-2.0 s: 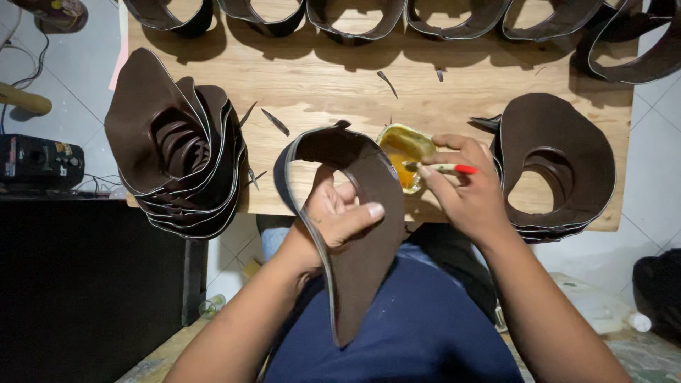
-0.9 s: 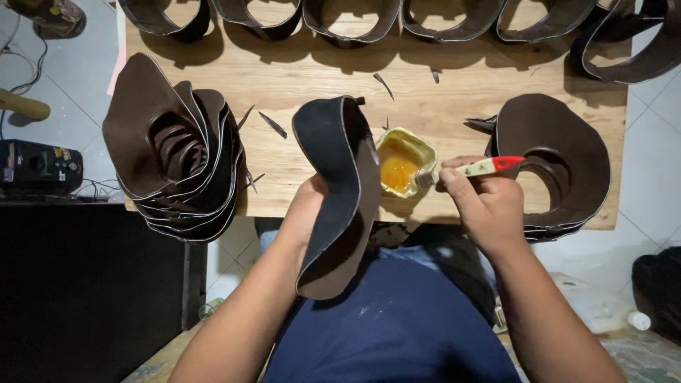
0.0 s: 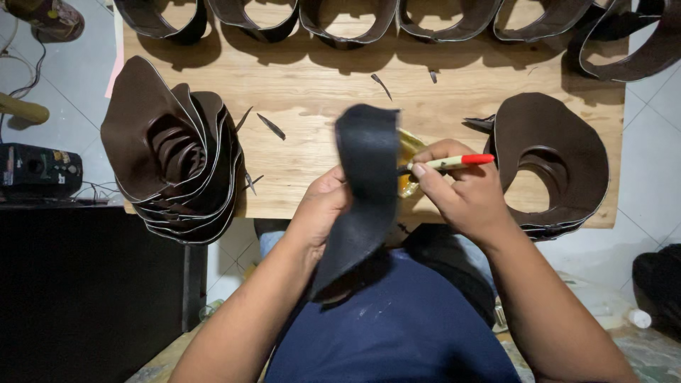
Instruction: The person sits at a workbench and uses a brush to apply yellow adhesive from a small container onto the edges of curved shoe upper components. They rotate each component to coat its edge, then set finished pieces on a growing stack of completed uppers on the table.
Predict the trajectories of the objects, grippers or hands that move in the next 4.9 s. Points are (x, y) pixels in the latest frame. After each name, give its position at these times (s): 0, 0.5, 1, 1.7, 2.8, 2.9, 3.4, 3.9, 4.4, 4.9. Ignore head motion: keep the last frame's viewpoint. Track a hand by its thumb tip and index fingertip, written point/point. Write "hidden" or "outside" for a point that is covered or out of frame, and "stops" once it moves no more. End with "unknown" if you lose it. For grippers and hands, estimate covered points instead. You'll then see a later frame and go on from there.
black and brown shoe upper: (364, 194) (359, 192) (367, 189) (342, 183) (339, 181) (339, 181) (341, 185) (324, 171) (341, 172) (336, 172)
red-tipped glue brush: (447, 164) (437, 174) (439, 173) (446, 189) (450, 185) (450, 178) (437, 178) (425, 164) (455, 179) (454, 192)
left hand: (365, 190)/(374, 171) (373, 184)/(379, 173) (366, 189)/(373, 166) (366, 190)/(363, 153) (363, 184)/(363, 163) (363, 181)/(364, 161) (364, 189)/(366, 166) (345, 183)/(353, 177) (362, 179)/(374, 176) (355, 173)/(370, 167)
right hand: (420, 171)/(418, 165) (417, 181)/(419, 166) (412, 181)/(413, 173) (423, 190)/(420, 181) (426, 190)/(422, 184) (431, 182)/(427, 172) (417, 186)/(414, 171) (407, 170)/(411, 157) (433, 183)/(431, 172) (427, 196)/(426, 191)

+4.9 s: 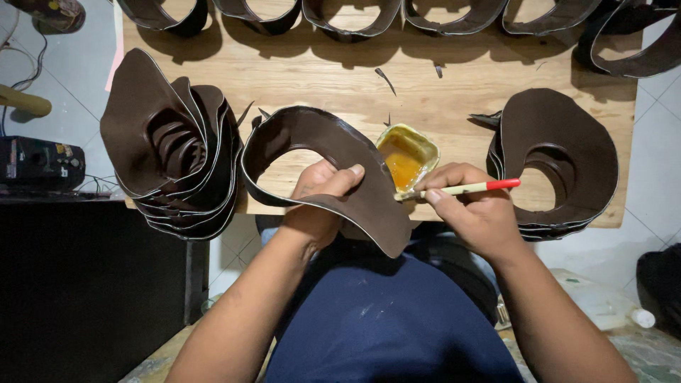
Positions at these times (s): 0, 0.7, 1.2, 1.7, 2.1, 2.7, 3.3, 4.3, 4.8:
black and brown shoe upper: (338, 168) (320, 221) (325, 196) (333, 200) (335, 207) (328, 207) (320, 208) (310, 224) (304, 216)
red-tipped glue brush: (458, 189) (416, 158) (476, 166) (463, 171) (452, 172) (474, 169) stops
left hand: (357, 169)/(372, 164) (345, 190)/(342, 196) (350, 183)/(345, 208) (359, 188)/(375, 186) (366, 188)/(374, 202) (363, 203)/(379, 199) (354, 198)/(370, 201) (357, 200)/(374, 199) (346, 194)/(362, 185)
right hand: (430, 193)/(429, 188) (401, 166)/(406, 157) (449, 171)/(448, 161) (434, 177)/(436, 166) (425, 181)/(428, 167) (447, 172)/(453, 162) (440, 173)/(447, 165) (445, 172)/(452, 160) (449, 174)/(448, 166)

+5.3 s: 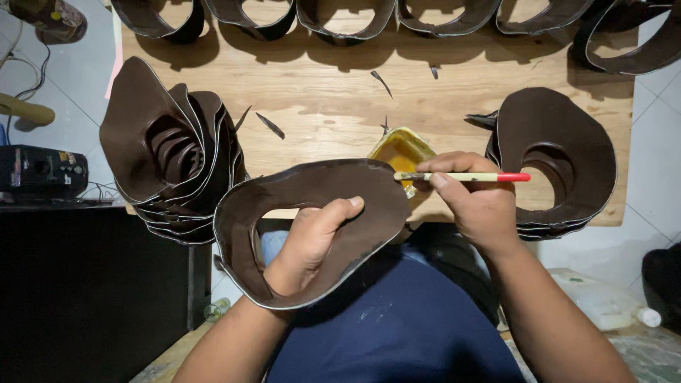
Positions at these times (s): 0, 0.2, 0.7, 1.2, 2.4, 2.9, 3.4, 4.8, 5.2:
black and brown shoe upper: (315, 226) (314, 229) (307, 218) (307, 227) (329, 237) (336, 233) (337, 241) (347, 222) (348, 224)
red-tipped glue brush: (463, 177) (465, 177) (471, 182) (455, 178) (464, 168) (466, 172) (462, 166) (444, 180) (442, 170)
left hand: (358, 202)/(373, 189) (360, 203)/(378, 197) (346, 194)/(363, 179) (351, 205)/(369, 195) (357, 196)/(374, 186) (358, 191)/(372, 173) (366, 198)/(383, 184) (366, 200)/(377, 175) (367, 204)/(376, 174)
right hand: (438, 178)/(434, 171) (437, 178)/(435, 169) (446, 184)/(448, 174) (426, 179)/(424, 172) (438, 173)/(436, 165) (438, 175)/(437, 168) (433, 167)/(431, 158) (417, 185)/(414, 176) (413, 174)/(413, 165)

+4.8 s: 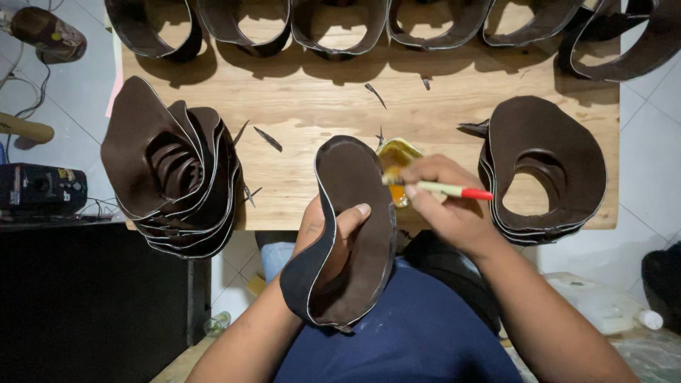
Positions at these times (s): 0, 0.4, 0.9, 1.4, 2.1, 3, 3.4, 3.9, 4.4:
black and brown shoe upper: (346, 232) (347, 234) (345, 233) (342, 232) (345, 234) (337, 228) (333, 241) (297, 192) (329, 194)
red-tipped glue brush: (439, 188) (438, 178) (430, 193) (454, 193) (438, 172) (446, 191) (442, 137) (451, 136) (436, 142)
left hand: (364, 210)/(374, 185) (365, 213)/(373, 184) (363, 212)/(370, 185) (357, 208)/(363, 180) (365, 213)/(373, 192) (356, 200)/(362, 175) (361, 223)/(380, 199) (299, 163)/(320, 145) (327, 159)/(342, 152)
right hand: (414, 194)/(411, 185) (409, 183)/(409, 174) (407, 197)/(405, 187) (419, 198)/(417, 195) (410, 177)/(406, 166) (417, 206)/(417, 193) (408, 150)/(405, 134) (436, 130)/(434, 142) (375, 273)/(365, 220)

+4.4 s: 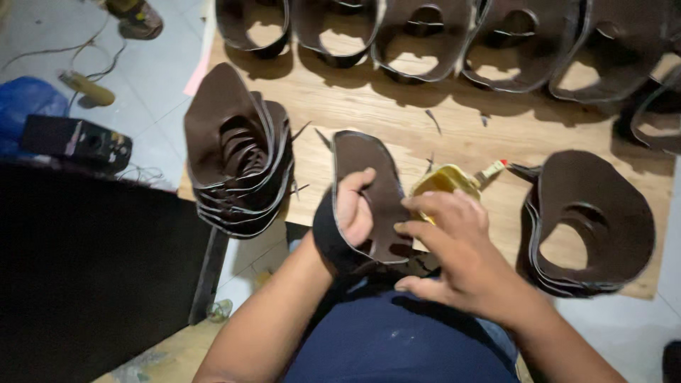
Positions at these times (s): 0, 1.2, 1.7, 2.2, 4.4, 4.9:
black and brown shoe upper: (367, 202) (361, 86) (240, 43) (227, 42) (236, 50) (236, 50)
tall nested stack of shoe uppers: (239, 154) (228, 170) (230, 195) (239, 185) (220, 158) (220, 158)
left hand: (373, 169)/(389, 166) (213, 187)/(208, 170) (228, 222)/(223, 207) (239, 212)/(232, 196) unknown
right hand: (404, 285)/(406, 232) (381, 162)/(377, 143) (263, 97)/(261, 93) (252, 92)/(232, 69) (544, 252)/(587, 235) (617, 226)/(673, 214)

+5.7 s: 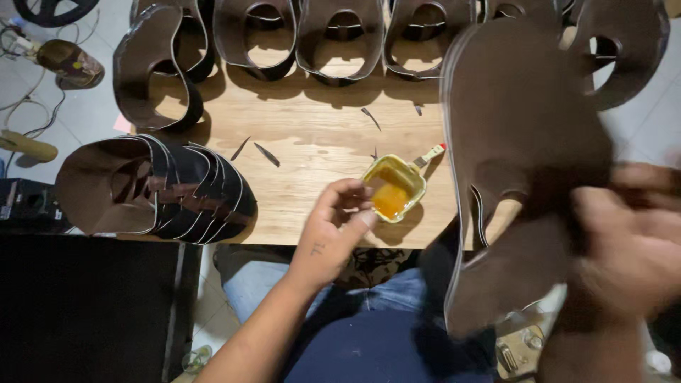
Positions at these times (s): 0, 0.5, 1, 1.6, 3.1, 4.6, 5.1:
black and brown shoe upper: (524, 170) (348, 266) (331, 240) (357, 231) (337, 220) (331, 209) (335, 211)
red-tipped glue brush: (429, 156) (433, 155) (444, 142) (408, 171) (438, 185) (447, 182) (434, 207)
left hand: (368, 214)/(362, 185) (341, 243)/(346, 224) (319, 222)/(329, 208) (322, 227)/(320, 193) (351, 198)/(361, 189) (347, 199)/(352, 199) (353, 201)/(362, 202)
right hand: (570, 204)/(626, 172) (445, 156)/(440, 161) (439, 133)/(431, 143) (397, 184)/(404, 174) (412, 198)/(411, 188) (422, 183)/(430, 162) (414, 207)/(412, 198)

